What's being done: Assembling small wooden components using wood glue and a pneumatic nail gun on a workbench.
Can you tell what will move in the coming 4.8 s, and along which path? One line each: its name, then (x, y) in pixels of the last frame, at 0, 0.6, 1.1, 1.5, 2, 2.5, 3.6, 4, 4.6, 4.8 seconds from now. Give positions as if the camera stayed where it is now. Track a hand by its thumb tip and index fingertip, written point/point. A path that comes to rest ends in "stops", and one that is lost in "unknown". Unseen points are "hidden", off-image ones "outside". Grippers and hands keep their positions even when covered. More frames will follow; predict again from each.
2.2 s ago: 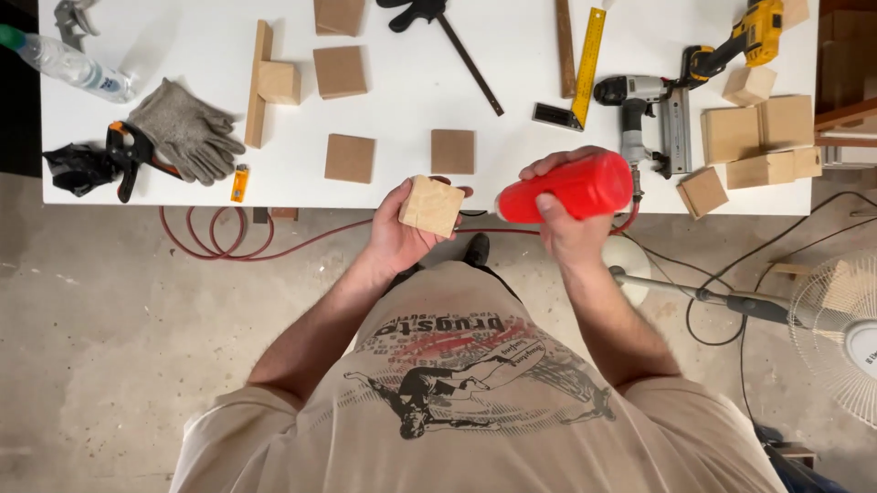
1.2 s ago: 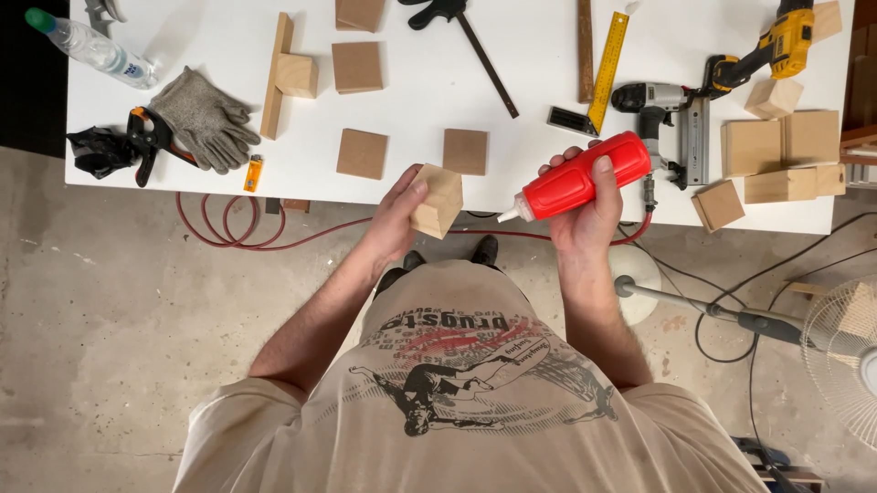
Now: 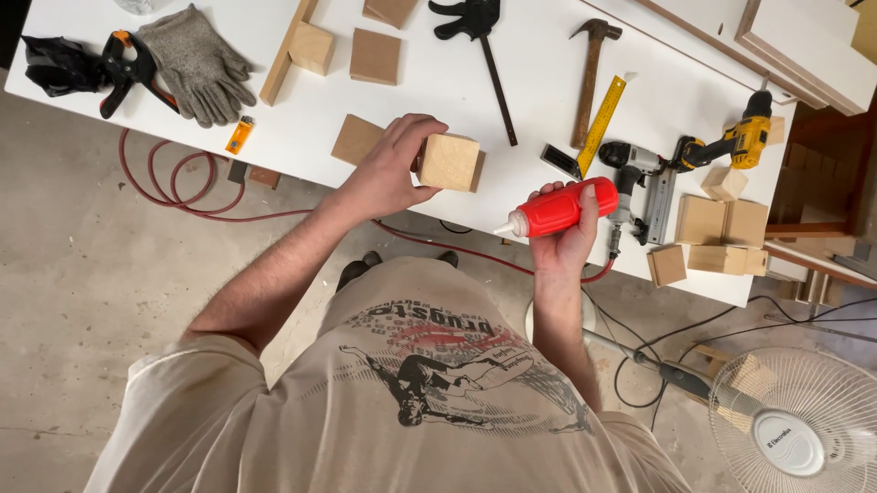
light wooden block: (448, 162) (449, 186) (458, 205) (460, 206) (461, 203) (460, 195) (432, 185) (451, 158) (466, 155) (465, 155)
red glue bottle: (562, 208) (590, 205) (558, 197) (553, 196) (578, 187) (558, 186) (553, 113) (546, 108) stops
left hand: (435, 187)/(444, 128) (427, 176)/(460, 186) (442, 175)/(477, 203) (444, 175)/(478, 207) (438, 168)/(476, 202) (442, 163)/(478, 197) (422, 179)/(434, 180) (457, 177)/(441, 146) (457, 175)/(459, 133) (451, 171)/(460, 133)
right hand: (592, 189)/(573, 189) (594, 208)/(619, 165) (518, 199)/(571, 164) (511, 198)/(561, 165) (545, 180)/(594, 156) (524, 186)/(569, 155) (569, 101)/(544, 107) (550, 124)/(529, 129) (474, 178)/(482, 142) (475, 176)/(480, 143)

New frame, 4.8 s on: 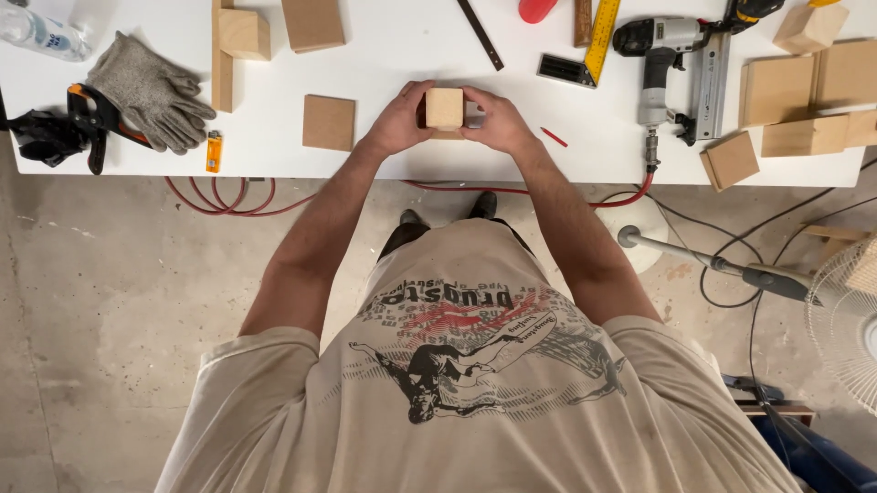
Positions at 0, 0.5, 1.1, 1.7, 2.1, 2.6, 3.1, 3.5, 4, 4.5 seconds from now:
left hand: (435, 130)/(433, 83) (433, 134)/(435, 89) (430, 110)/(421, 115) (431, 114)/(418, 132) (431, 114)/(421, 132) (431, 113)/(421, 114) stops
right hand: (460, 131)/(455, 91) (459, 135)/(455, 95) (460, 105)/(470, 111) (453, 111)/(465, 131) (452, 110)/(460, 127) (453, 112)/(466, 115) (453, 110)/(464, 114) stops

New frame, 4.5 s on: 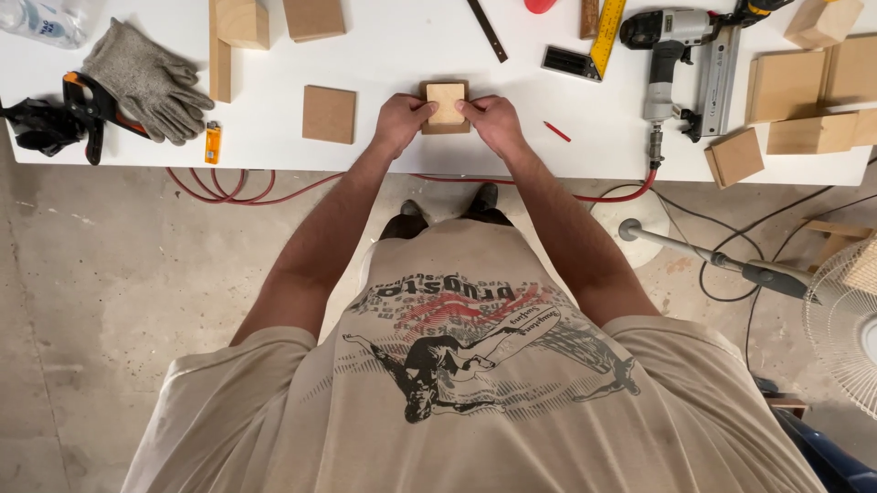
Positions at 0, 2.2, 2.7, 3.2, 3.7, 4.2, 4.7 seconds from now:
light wooden block: (445, 103) hidden hidden hidden (449, 102) (446, 99) (451, 83)
brown MDF square: (445, 111) hidden hidden hidden (447, 106) (444, 104) (466, 57)
left hand: (432, 104)/(425, 107) (441, 114)/(438, 93) (447, 112)/(443, 103) (463, 133)/(478, 80) (407, 105)/(398, 114) (446, 100)/(423, 93) (437, 107)/(420, 57)
right hand: (459, 104)/(466, 110) (430, 36)/(435, 24) outside (423, 23)/outside (501, 110)/(495, 111) (457, 100)/(469, 100) (453, 111)/(503, 61)

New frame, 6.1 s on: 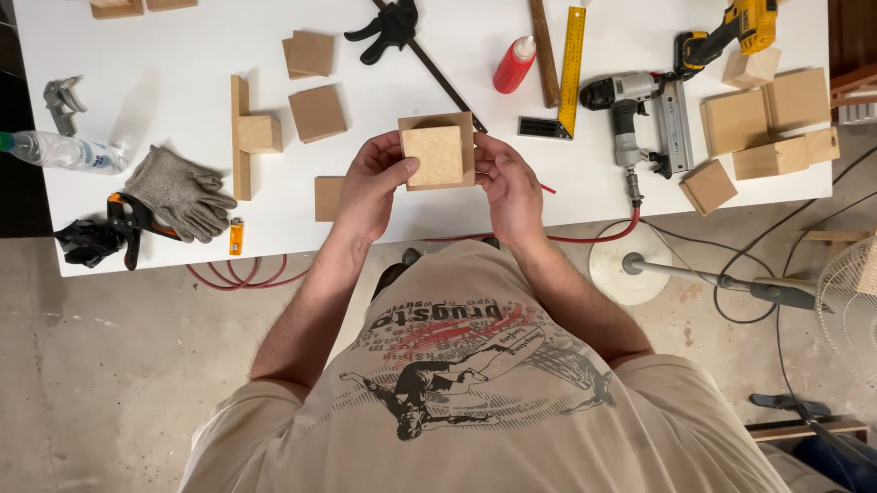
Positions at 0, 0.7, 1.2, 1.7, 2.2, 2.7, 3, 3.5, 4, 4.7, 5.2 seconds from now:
light wooden block: (433, 155) (439, 149) (428, 152) (435, 172) (442, 162) (403, 175) (426, 195) (441, 212) (448, 213) (438, 197) (431, 195)
brown MDF square: (440, 149) (434, 168) (432, 171) (437, 185) (439, 183) (420, 208) (434, 228) (438, 250) (437, 239) (437, 205) (434, 196)
left hand: (421, 161)/(406, 135) (399, 131)/(413, 143) (409, 136)/(412, 154) (427, 163)/(413, 170) (436, 196)/(427, 157) (374, 224)/(371, 166) (379, 239)/(398, 183) (438, 237)/(419, 214) (444, 257)/(414, 176) (430, 227)/(415, 172) (427, 220)/(413, 171)
right hand: (498, 160)/(474, 135) (456, 137)/(457, 146) (459, 126)/(451, 155) (439, 165)/(454, 171) (456, 155)/(462, 157) (463, 240)/(487, 159) (452, 229)/(464, 176) (455, 236)/(471, 200) (461, 228)/(477, 216) (451, 227)/(450, 163) (444, 226)/(447, 170)

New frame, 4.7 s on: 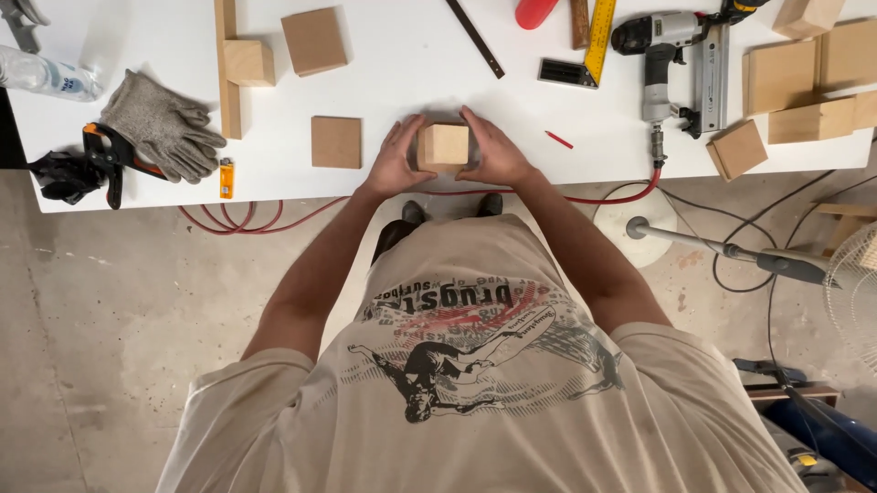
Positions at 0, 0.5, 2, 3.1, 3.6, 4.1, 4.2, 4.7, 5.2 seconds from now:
light wooden block: (445, 145) (438, 143) (445, 144) (452, 150) (451, 161) (453, 180) (453, 178) hidden hidden
brown MDF square: (444, 153) (440, 144) (455, 145) (454, 156) (454, 166) (459, 196) (462, 194) (455, 192) (471, 183)
pneumatic nail gun: (667, 63) (667, 63) (667, 63) (667, 63) (667, 63) (667, 63) (667, 63) (667, 63) (688, 45)
left hand: (435, 177)/(421, 115) (432, 170)/(419, 113) (459, 166)/(448, 119) (460, 116)/(459, 92) (452, 208)/(456, 152) (448, 209)/(449, 163) (456, 208)/(448, 165) (459, 193)/(446, 187) (475, 184)/(455, 188)
right hand: (458, 179)/(461, 106) (450, 177)/(456, 115) (449, 171)/(458, 115) (449, 175)/(455, 117) (453, 189)/(464, 137) (464, 222)/(476, 151) (463, 209)/(469, 162) (466, 180)/(481, 174) (652, 78)/(677, 65)

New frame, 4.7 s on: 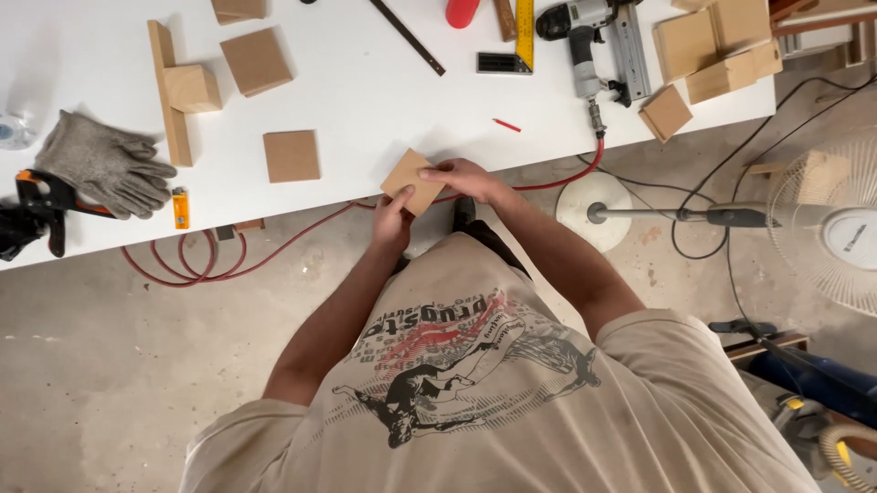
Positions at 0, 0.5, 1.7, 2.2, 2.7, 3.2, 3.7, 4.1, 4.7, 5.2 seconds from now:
brown MDF square: (412, 182) (428, 174) (430, 171) (431, 171) (430, 169) (430, 172) (432, 172) (426, 172) stops
pneumatic nail gun: (592, 45) (601, 18) (429, 158) (427, 157) (438, 150) (417, 175) (416, 179) (423, 164) (432, 162) (430, 162)
left hand: (417, 180)/(403, 181) (430, 171)/(413, 183) (428, 180)/(418, 189) (430, 178)/(419, 187) (429, 179)/(418, 189) (429, 177)/(420, 189) (430, 176)/(420, 189) (427, 180)/(417, 190) stops
right hand: (421, 165)/(435, 162) (576, 57)/(596, 44) (460, 162)/(485, 154) (453, 165)/(476, 154) (457, 166)/(480, 155) (444, 184)/(468, 175) (441, 186)/(463, 180) (446, 182)/(467, 167) (458, 173)/(481, 167) (452, 173)/(474, 161)

